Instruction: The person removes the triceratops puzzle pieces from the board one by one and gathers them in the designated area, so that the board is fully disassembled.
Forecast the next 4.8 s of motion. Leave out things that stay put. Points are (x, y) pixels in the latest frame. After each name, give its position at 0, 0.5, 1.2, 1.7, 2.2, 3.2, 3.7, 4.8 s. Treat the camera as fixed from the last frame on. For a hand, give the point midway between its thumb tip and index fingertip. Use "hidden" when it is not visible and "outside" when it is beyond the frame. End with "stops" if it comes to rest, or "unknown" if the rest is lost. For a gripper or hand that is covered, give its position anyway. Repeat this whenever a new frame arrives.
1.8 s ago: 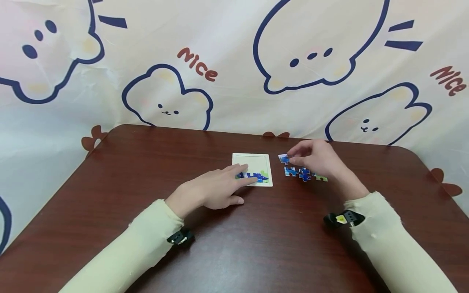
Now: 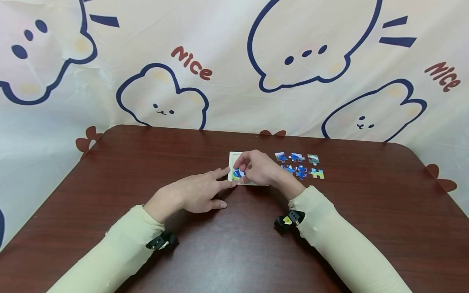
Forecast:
green and blue corner puzzle piece: (237, 174) (238, 173) (238, 172) (238, 172) (239, 171) (242, 171) (254, 165) (287, 185)
right hand: (235, 174) (235, 173) (234, 175) (233, 175) (234, 172) (237, 171) (250, 165) (282, 184)

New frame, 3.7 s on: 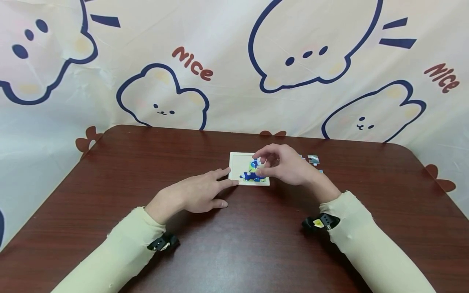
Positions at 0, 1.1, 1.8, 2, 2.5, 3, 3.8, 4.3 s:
green and blue corner puzzle piece: (255, 165) (288, 185) stops
right hand: (250, 165) (283, 184) (284, 184) (279, 178) (255, 173) (243, 177) stops

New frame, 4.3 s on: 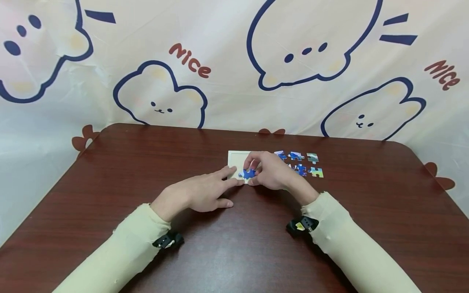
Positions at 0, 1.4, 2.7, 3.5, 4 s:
mostly blue edge puzzle piece: (248, 174) (248, 174) (252, 169) (281, 169) (298, 179)
right hand: (243, 177) (242, 177) (246, 170) (275, 170) (291, 180)

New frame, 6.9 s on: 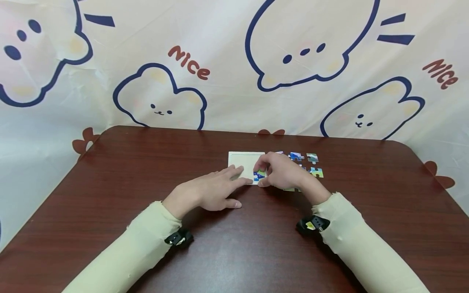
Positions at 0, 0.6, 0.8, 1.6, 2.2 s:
green corner puzzle piece with blue tail: (259, 175) (259, 175) (259, 175) (261, 173) (277, 169)
right hand: (252, 178) (252, 177) (253, 178) (254, 174) (269, 168)

